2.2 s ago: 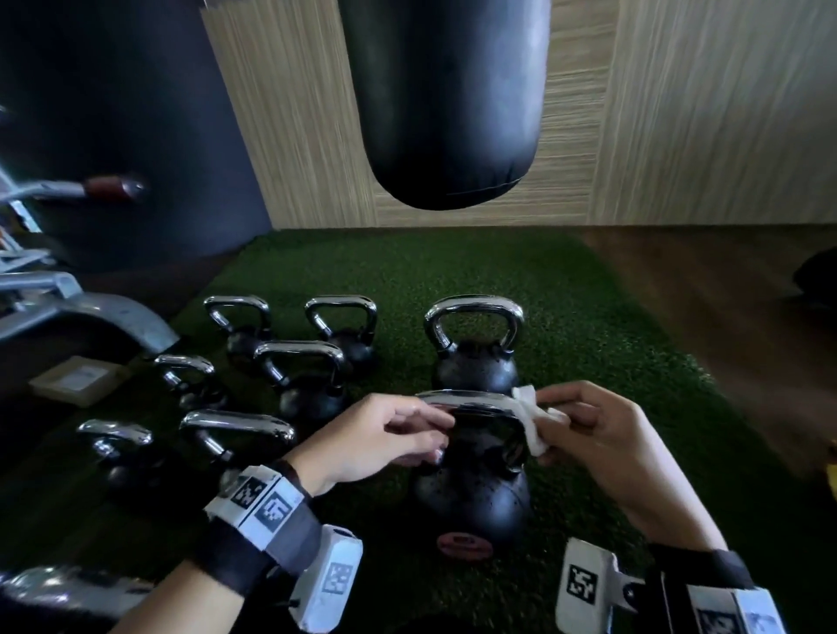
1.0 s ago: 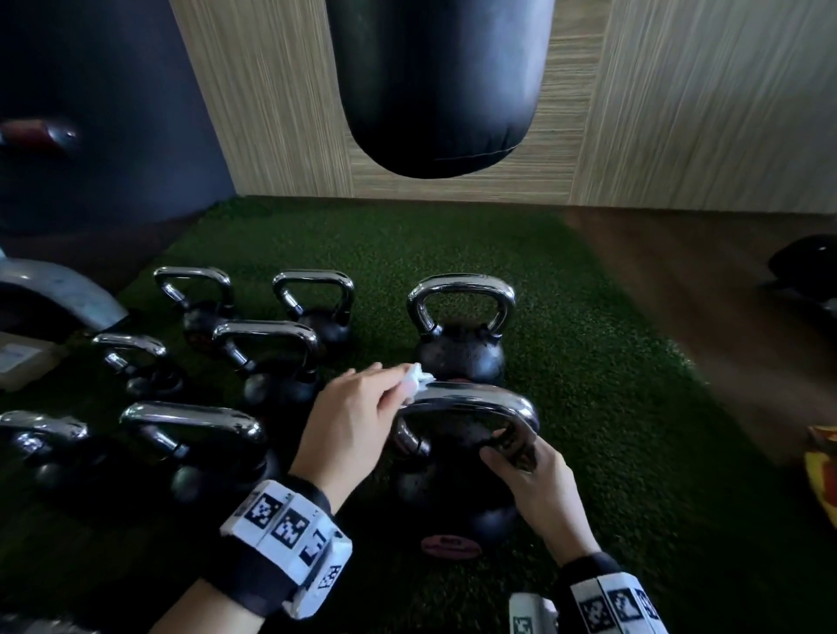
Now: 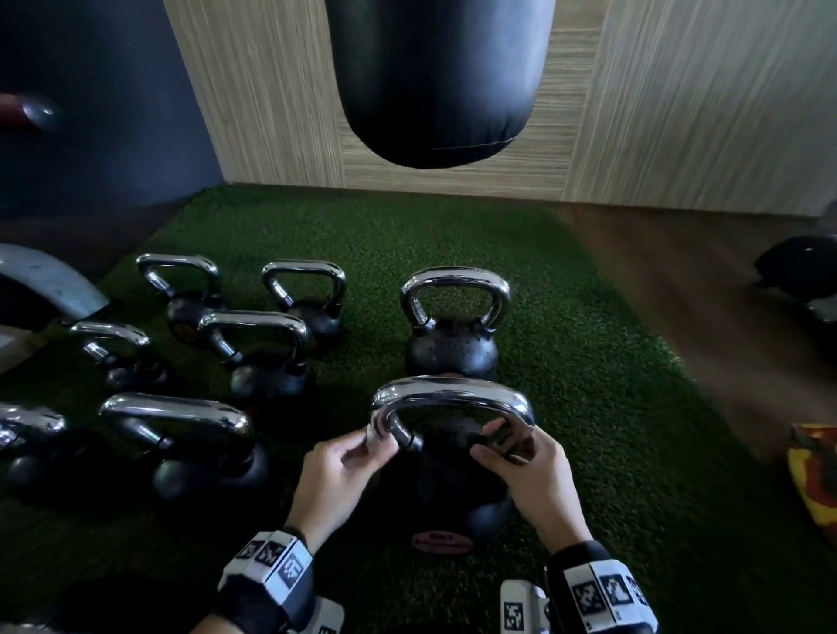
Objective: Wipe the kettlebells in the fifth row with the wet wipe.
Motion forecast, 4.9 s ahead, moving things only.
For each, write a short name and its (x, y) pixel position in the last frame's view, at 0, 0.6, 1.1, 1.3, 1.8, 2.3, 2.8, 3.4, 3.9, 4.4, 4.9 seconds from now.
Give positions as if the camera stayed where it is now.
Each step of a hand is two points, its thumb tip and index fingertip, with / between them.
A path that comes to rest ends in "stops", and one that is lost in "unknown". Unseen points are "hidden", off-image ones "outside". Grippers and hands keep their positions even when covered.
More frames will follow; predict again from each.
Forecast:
white wet wipe: (375, 433) (413, 380) (412, 383) (412, 374) (412, 350) (408, 429) (406, 488) (418, 365) (465, 373) (446, 361) (446, 360)
black kettlebell with chrome handle: (449, 464) (443, 453) (430, 442) (430, 442) (431, 443) (431, 443) (430, 444) (433, 446) (433, 446) (437, 442) (435, 439)
left hand: (397, 446)/(394, 453) (416, 384)/(410, 402) (410, 385)/(404, 410) (416, 360)/(406, 392) (414, 355)/(418, 353) (409, 428)/(411, 431) (411, 483)/(413, 470) (409, 361)/(417, 361) (377, 395)/(399, 366) (443, 523)/(446, 401) (441, 523)/(426, 396)
right hand: (473, 453)/(489, 434) (493, 499)/(464, 485) (440, 453)/(458, 413) (443, 452)/(461, 411) (449, 452)/(460, 413) (445, 454)/(461, 415) (442, 454)/(460, 414) (423, 392)/(428, 353) (465, 370)/(469, 367) (444, 375)/(445, 355) (454, 376)/(445, 356)

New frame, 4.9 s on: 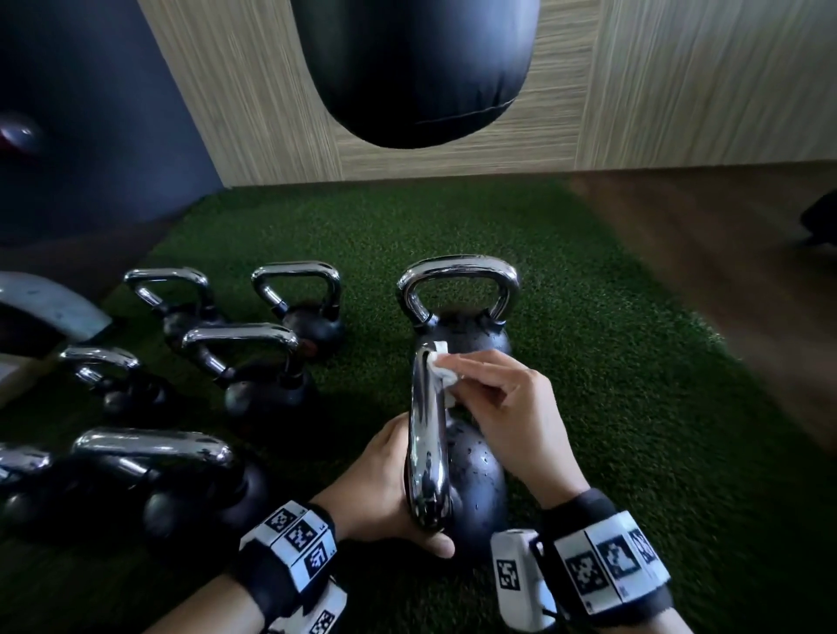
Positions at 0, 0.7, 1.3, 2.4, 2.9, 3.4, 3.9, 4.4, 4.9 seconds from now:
white wet wipe: (443, 367) (461, 520) hidden (450, 392) (446, 366) (451, 395) (453, 461) (471, 451) (565, 401)
black kettlebell with chrome handle: (439, 457) (438, 459) (437, 461) (441, 461) (436, 459) (443, 454) (438, 465) (446, 460) (472, 475)
left hand: (452, 556)/(429, 405) (450, 558)/(431, 437) (451, 558)/(443, 428) (452, 552)/(429, 405) (453, 551)/(430, 408) (431, 548)/(430, 421) (432, 380)/(451, 363) (420, 388)/(434, 363) (409, 442)/(404, 410)
right hand: (455, 385)/(442, 363) (456, 522)/(462, 511) (450, 492)/(437, 492) (429, 418)/(450, 389) (434, 379)/(451, 373) (447, 402)/(450, 394) (400, 515)/(424, 491) (426, 497)/(462, 473) (526, 429)/(530, 387)

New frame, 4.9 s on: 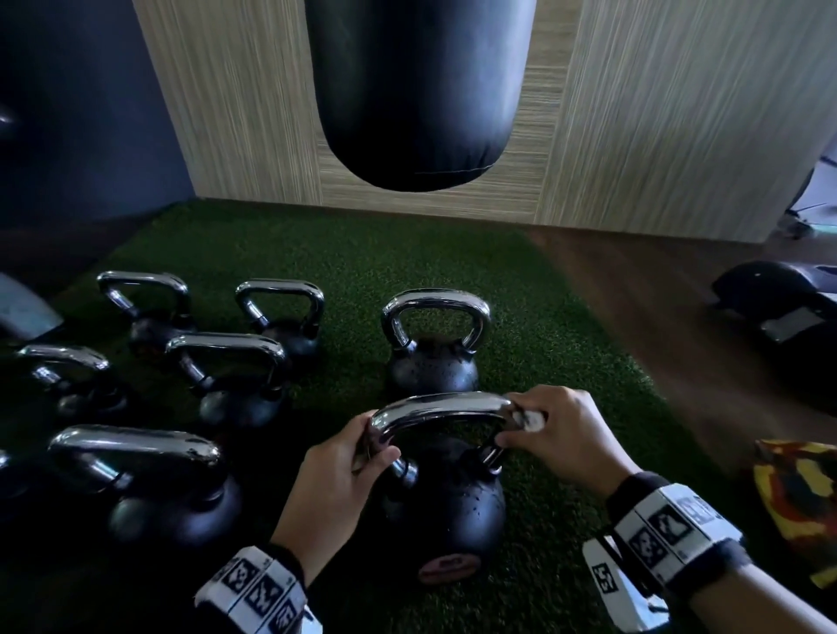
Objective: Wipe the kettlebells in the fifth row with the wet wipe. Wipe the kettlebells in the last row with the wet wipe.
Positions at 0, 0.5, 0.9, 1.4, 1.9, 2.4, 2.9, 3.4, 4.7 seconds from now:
white wet wipe: (530, 420) (527, 436) (533, 347) (464, 267) (433, 280) (483, 301) (480, 358) (442, 300) (399, 290)
black kettlebell with chrome handle: (442, 489) (436, 488) (452, 466) stops
left hand: (396, 450)/(393, 421) (392, 447)/(383, 438) (402, 378)/(422, 360) (465, 387)/(450, 328) (461, 397)/(447, 353) (462, 392)/(450, 342) (461, 391)/(452, 330) (438, 281)/(453, 292) (394, 290)/(396, 281)
right hand: (497, 443)/(501, 406) (494, 457)/(513, 440) (516, 370)/(515, 342) (456, 273)/(461, 260) (430, 282)/(432, 290) (494, 304)/(483, 308) (481, 357)/(477, 368) (458, 308)/(460, 296) (448, 348)/(458, 345)

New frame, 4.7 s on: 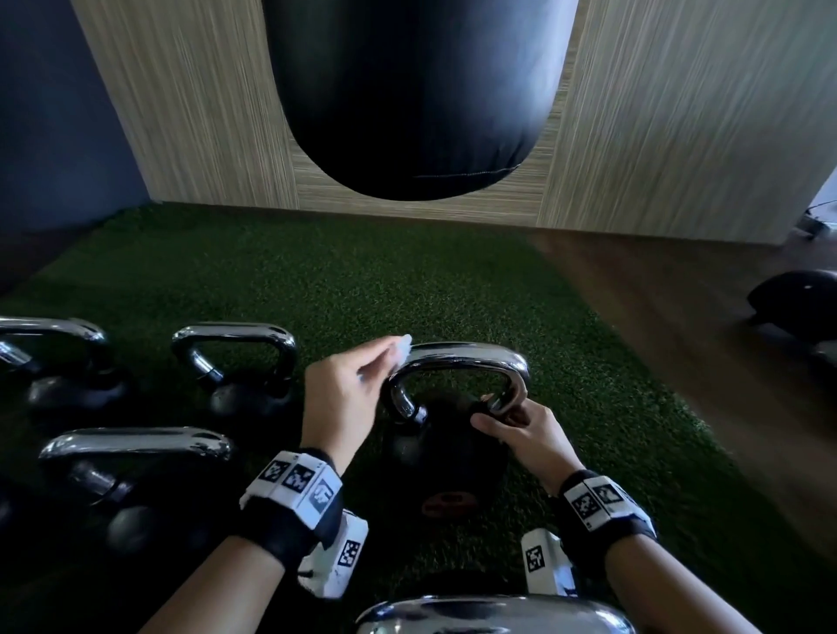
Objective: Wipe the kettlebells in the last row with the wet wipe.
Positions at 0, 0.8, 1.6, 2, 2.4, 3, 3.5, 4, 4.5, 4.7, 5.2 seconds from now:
white wet wipe: (403, 348) (388, 432) (429, 367) (428, 378) (432, 363) (448, 390) (448, 443) (431, 430) (446, 359) (457, 350) (523, 365)
left hand: (396, 350)/(399, 334) (394, 424)/(386, 410) (435, 365)/(423, 356) (433, 376)/(425, 364) (428, 346)/(430, 342) (449, 376)/(445, 365) (455, 450)/(445, 437) (435, 424)/(421, 417) (440, 356)/(436, 355) (447, 350)/(459, 353) (510, 489)/(432, 383)
right hand: (472, 420)/(481, 410) (472, 426)/(477, 399) (506, 481)/(466, 451) (433, 431)/(439, 402) (432, 426)/(444, 398) (441, 422)/(445, 404) (446, 432)/(447, 404) (478, 402)/(469, 387) (460, 387)/(456, 342) (456, 369)/(461, 331) (520, 368)/(528, 354)

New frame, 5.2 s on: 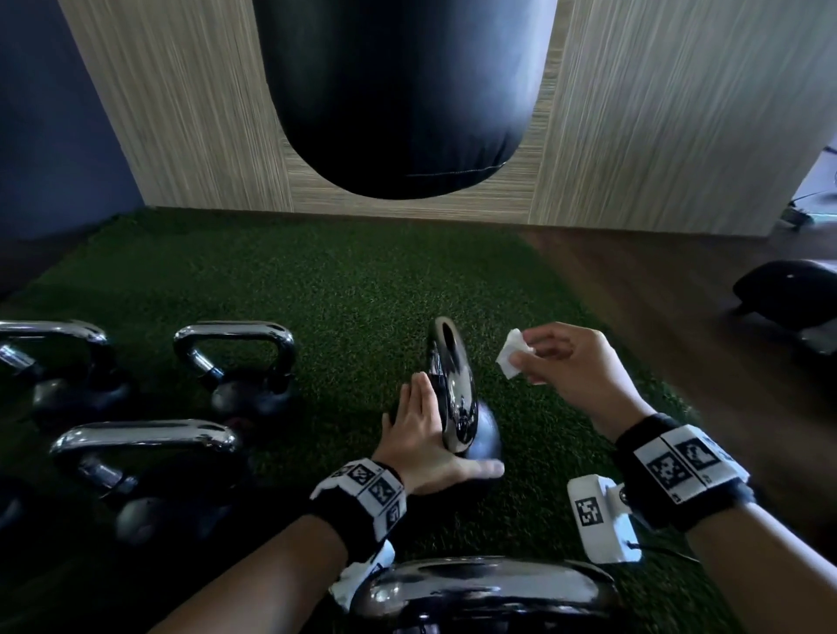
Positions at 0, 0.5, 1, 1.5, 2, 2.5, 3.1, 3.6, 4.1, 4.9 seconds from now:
white wet wipe: (513, 353) (479, 370) (466, 339) (453, 345) (426, 400) (426, 444) (434, 411) (441, 384) (462, 339) (463, 366)
black kettlebell with chrome handle: (452, 410) (436, 407) (440, 403) (439, 404) (437, 407) (431, 409) (435, 409) stops
left hand: (502, 472)/(427, 375) (441, 448)/(444, 398) (445, 468)/(436, 393) (447, 470)/(429, 382) (451, 466)/(446, 388) (442, 469)/(436, 403) (440, 470)/(423, 430) (444, 471)/(435, 406) (443, 468)/(433, 393) (437, 479)/(435, 404)
right hand: (510, 357)/(517, 343) (479, 372)/(484, 365) (464, 341)/(471, 337) (461, 354)/(461, 340) (433, 400)/(439, 388) (430, 445)/(434, 432) (424, 420)/(415, 413) (441, 388)/(430, 377) (454, 354)/(464, 345) (449, 363)/(467, 364)

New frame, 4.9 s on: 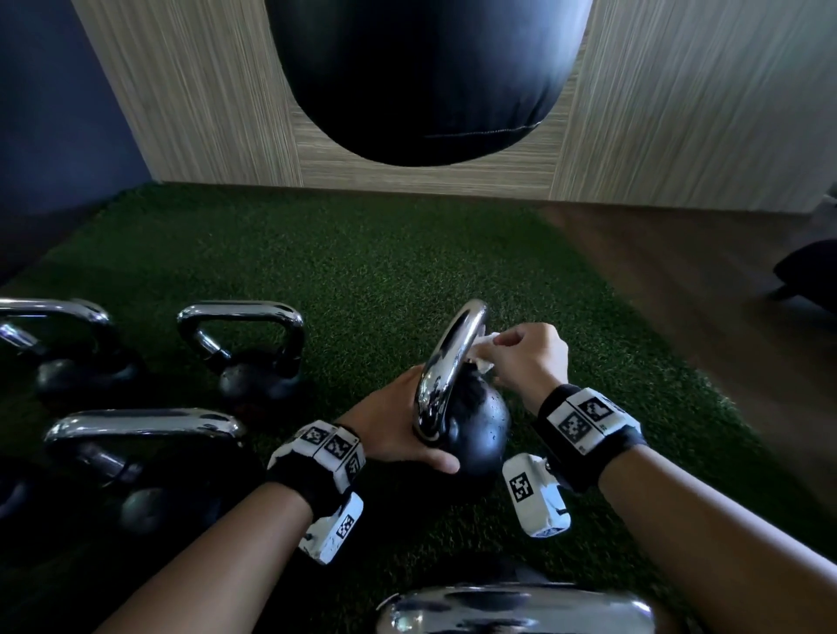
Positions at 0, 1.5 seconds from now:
white wet wipe: (485, 350) (514, 328)
left hand: (457, 473)/(454, 391) (414, 361)/(442, 308)
right hand: (470, 347)/(490, 348) (506, 347)/(506, 332)

